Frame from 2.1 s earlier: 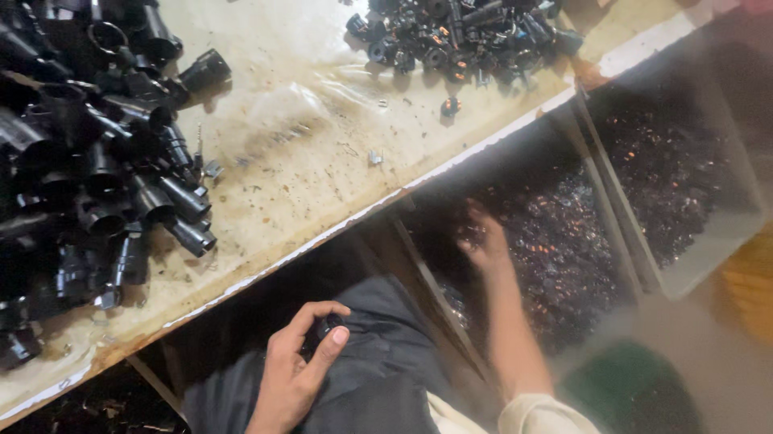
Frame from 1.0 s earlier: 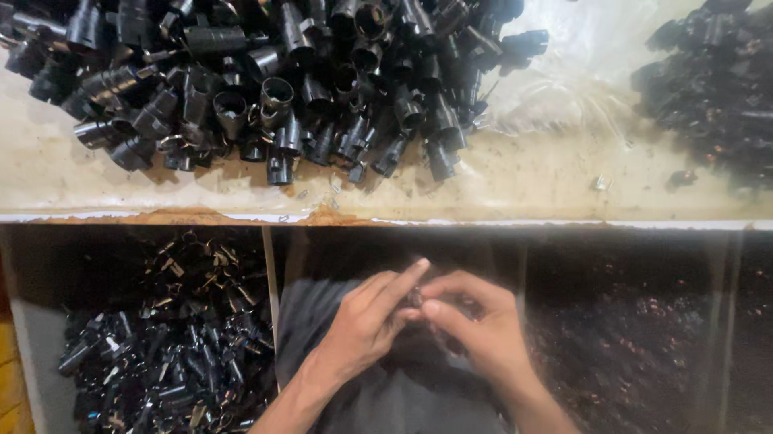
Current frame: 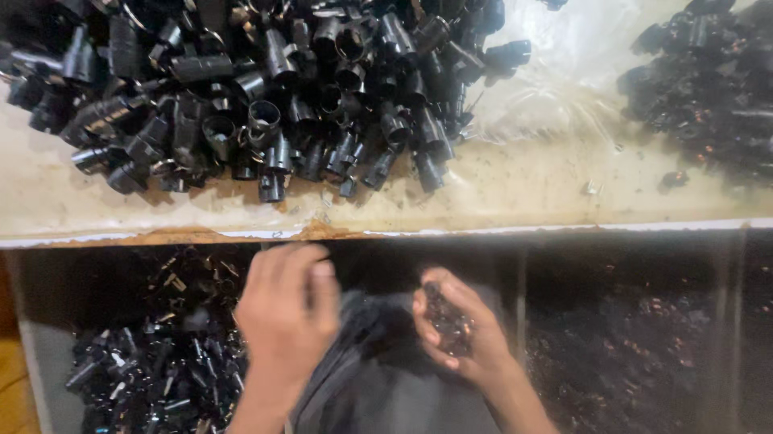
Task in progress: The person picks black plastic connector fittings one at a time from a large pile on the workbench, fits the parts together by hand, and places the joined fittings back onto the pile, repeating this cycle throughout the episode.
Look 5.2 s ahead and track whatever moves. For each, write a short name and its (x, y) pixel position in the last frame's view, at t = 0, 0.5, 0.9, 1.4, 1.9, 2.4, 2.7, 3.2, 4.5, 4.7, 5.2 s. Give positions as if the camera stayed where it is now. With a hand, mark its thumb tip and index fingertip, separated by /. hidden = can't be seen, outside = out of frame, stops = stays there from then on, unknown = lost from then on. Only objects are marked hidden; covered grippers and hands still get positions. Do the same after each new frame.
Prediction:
handful of small black and copper inserts: (447, 321) (458, 333) (450, 332) (433, 337) (428, 339) (427, 342) (434, 340) (441, 326) (458, 315) (455, 318) (435, 325)
black cylindrical fitting: (378, 169) (366, 248) (401, 303) (404, 322) (404, 322) (404, 322) (244, 306) hidden hidden hidden hidden
left hand: (328, 255)/(319, 244) (410, 262)/(386, 229) (405, 318)/(401, 289) (413, 329)/(413, 295) (413, 326)/(407, 292) (411, 324)/(406, 296) (253, 291)/(261, 298) (411, 254)/(405, 248) (411, 318)/(410, 275) (402, 319)/(410, 274) (401, 319)/(399, 268)
right hand: (450, 285)/(426, 276) (459, 300)/(442, 286) (441, 309)/(439, 298) (417, 314)/(418, 307) (416, 310)/(413, 309) (416, 308)/(414, 309) (428, 310)/(415, 305) (437, 296)/(426, 287) (437, 307)/(444, 285) (419, 310)/(432, 291) (410, 306)/(409, 299)

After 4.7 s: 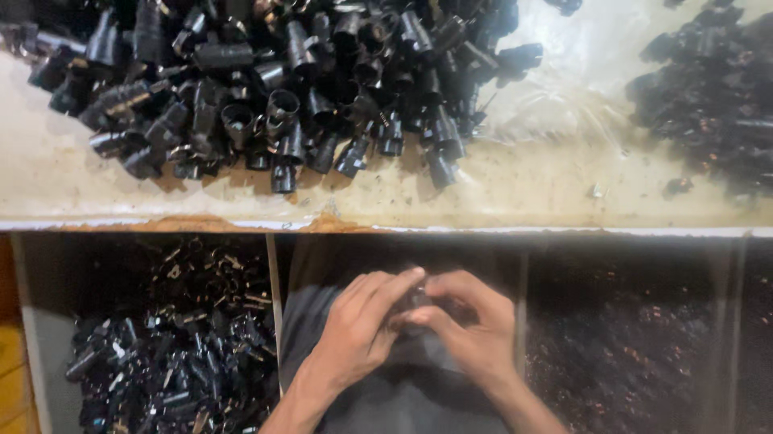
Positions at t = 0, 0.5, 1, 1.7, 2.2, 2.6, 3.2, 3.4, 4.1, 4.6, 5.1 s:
handful of small black and copper inserts: (457, 316) (436, 323) (428, 320) (442, 332) (481, 323) (472, 313) (449, 322) (452, 325) (465, 334) (455, 320) (441, 329)
black cylindrical fitting: (440, 169) (440, 169) (440, 169) (448, 174) (397, 280) (417, 304) (318, 305) hidden hidden hidden hidden
black cylindrical fitting: (351, 157) (351, 157) (351, 157) (351, 157) (351, 157) (351, 157) (351, 157) (351, 157) (405, 293) (406, 310) hidden
left hand: (404, 315)/(415, 271) (404, 315)/(403, 264) (401, 307)/(399, 262) (425, 206)/(442, 191) (421, 295)/(415, 261) (419, 320)/(433, 270) (321, 292)/(333, 294) (297, 262)/(291, 253) (414, 310)/(413, 280) (412, 322)/(419, 265) (310, 271)/(311, 258)
right hand: (421, 308)/(435, 289) (412, 304)/(411, 297) (406, 289)/(406, 288) (438, 295)/(424, 286) (480, 304)/(472, 277) (431, 314)/(445, 297) (435, 301)/(429, 272) (452, 288)/(423, 263) (474, 306)/(453, 292) (419, 307)/(420, 293) (428, 307)/(418, 287)

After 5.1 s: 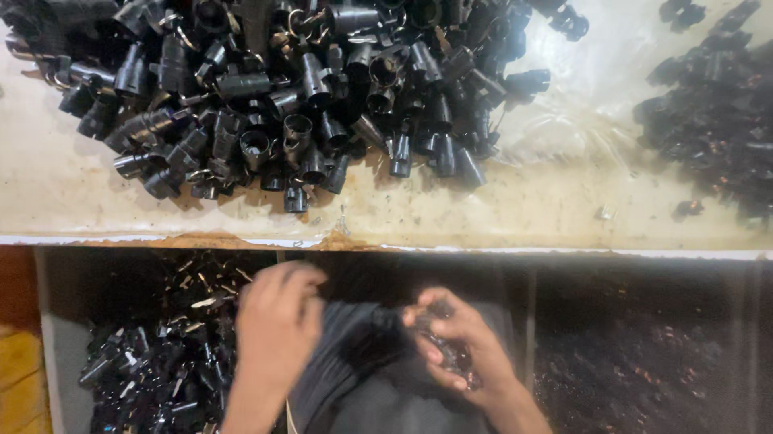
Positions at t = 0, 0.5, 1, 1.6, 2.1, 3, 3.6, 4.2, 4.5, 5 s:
handful of small black and copper inserts: (448, 347) (479, 337) (487, 345) (457, 341) (463, 329) (487, 338) (459, 333) (497, 318) (507, 316) (475, 344)
black cylindrical fitting: (400, 157) (377, 253) (433, 317) (349, 322) hidden hidden hidden hidden hidden hidden
black cylindrical fitting: (368, 131) (368, 131) (368, 131) (368, 131) (368, 125) (434, 321) (307, 307) hidden hidden hidden
black cylindrical fitting: (444, 157) (444, 157) (444, 157) (444, 157) (444, 157) (444, 157) (444, 157) (452, 180) (423, 283) (422, 328)
left hand: (320, 287)/(321, 274) (415, 266)/(383, 235) (425, 330)/(433, 291) (352, 312)/(360, 308) (383, 133)/(351, 103) (438, 336)/(451, 281) (320, 291)/(326, 297) (437, 199)/(448, 170) (447, 295)/(441, 250) (434, 346)/(443, 287)
right hand: (435, 325)/(425, 304) (479, 313)/(468, 279) (461, 330)/(467, 307) (455, 302)/(435, 285) (465, 304)/(446, 274) (449, 320)/(452, 311) (455, 298)/(431, 296) (507, 298)/(488, 276) (517, 299)/(500, 280) (440, 330)/(447, 314)

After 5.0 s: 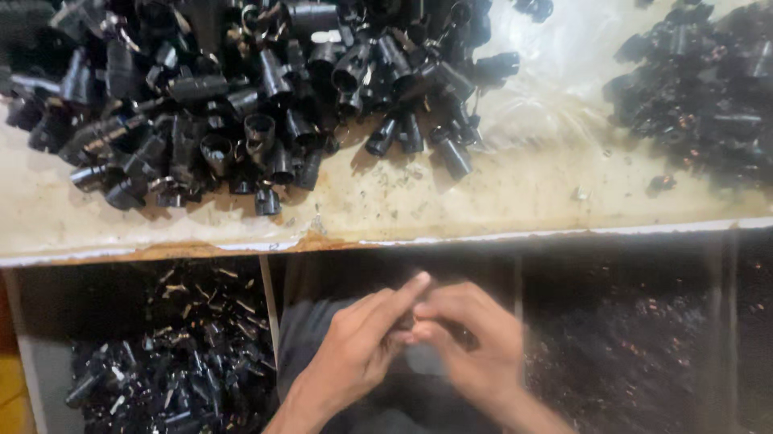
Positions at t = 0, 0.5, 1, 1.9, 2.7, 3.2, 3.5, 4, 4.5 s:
handful of small black and copper inserts: (458, 333) (452, 328) (436, 329) (441, 321) (451, 331) (437, 302) (431, 289) (454, 328) (447, 317)
black cylindrical fitting: (383, 137) (383, 137) (383, 137) (378, 290) (403, 316) hidden hidden hidden hidden
black cylindrical fitting: (412, 134) (412, 134) (412, 134) (412, 134) (412, 134) (412, 134) (412, 134) (403, 302) (397, 313)
left hand: (419, 338)/(423, 279) (405, 333)/(404, 296) (376, 213)/(353, 179) (399, 296)/(391, 274) (410, 330)/(410, 280) (284, 292)/(290, 276) (414, 205)/(440, 169) (414, 312)/(412, 272) (399, 329)/(401, 291)
right hand: (422, 322)/(428, 306) (422, 313)/(415, 308) (433, 294)/(415, 278) (440, 290)/(429, 282) (417, 315)/(419, 304) (382, 258)/(381, 236) (425, 274)/(412, 270) (465, 307)/(450, 294) (420, 301)/(415, 296)

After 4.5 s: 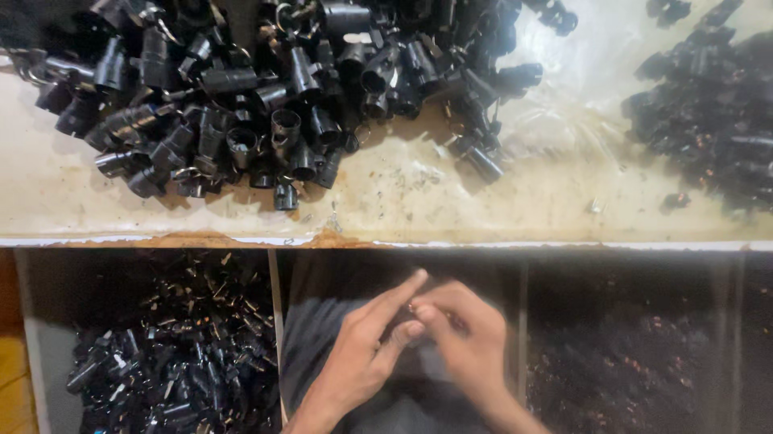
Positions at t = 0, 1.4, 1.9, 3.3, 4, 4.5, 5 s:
handful of small black and copper inserts: (454, 323) (483, 333) (455, 319) (470, 320) hidden hidden hidden
black cylindrical fitting: (481, 163) (439, 319) (325, 319) hidden hidden hidden hidden
black cylindrical fitting: hidden hidden hidden (430, 303) (364, 314) hidden hidden
black cylindrical fitting: hidden hidden hidden (349, 179) (349, 179) (349, 179) (364, 272)
few small black and copper inserts: hidden hidden hidden hidden hidden (637, 211) (455, 322)
left hand: (405, 332)/(410, 294) (426, 334)/(439, 292) (338, 300)/(343, 306) (437, 321)/(432, 283) (357, 312)/(364, 306) (339, 229)/(345, 196) (394, 294)/(379, 265)
right hand: (428, 306)/(423, 301) (448, 322)/(457, 309) (451, 304)/(440, 273) (477, 311)/(467, 297) (449, 271)/(452, 260) (602, 195)/(613, 177) (465, 309)/(439, 288)

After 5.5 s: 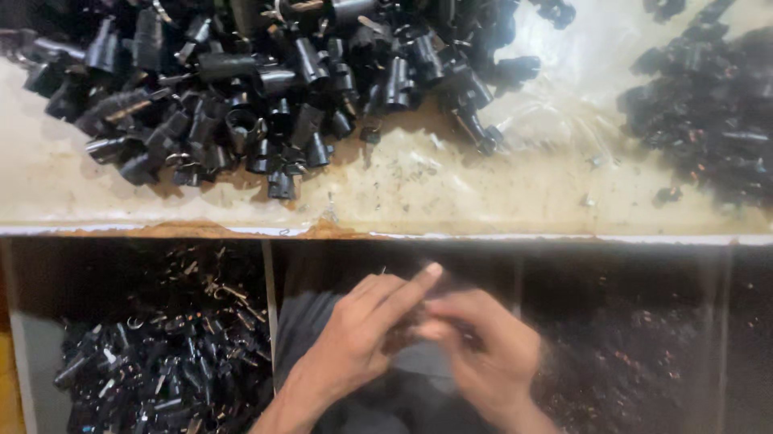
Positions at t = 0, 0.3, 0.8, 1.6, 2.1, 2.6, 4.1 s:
black cylindrical fitting: hidden hidden hidden (403, 321) (265, 291) hidden hidden
few small black and copper inserts: (465, 333) (451, 320) (434, 309) (456, 326) (417, 310) (461, 302) (443, 300)
left hand: (411, 330)/(428, 268) (406, 334)/(407, 279) (326, 195)/(293, 167) (414, 335)/(418, 282) (279, 277)/(277, 275) (295, 187)/(262, 176) (271, 249)/(261, 236)
right hand: (431, 319)/(442, 304) (416, 305)/(414, 297) (429, 289)/(413, 273) (419, 325)/(427, 310) (425, 301)/(409, 285) (463, 299)/(453, 277) (440, 279)/(428, 265)

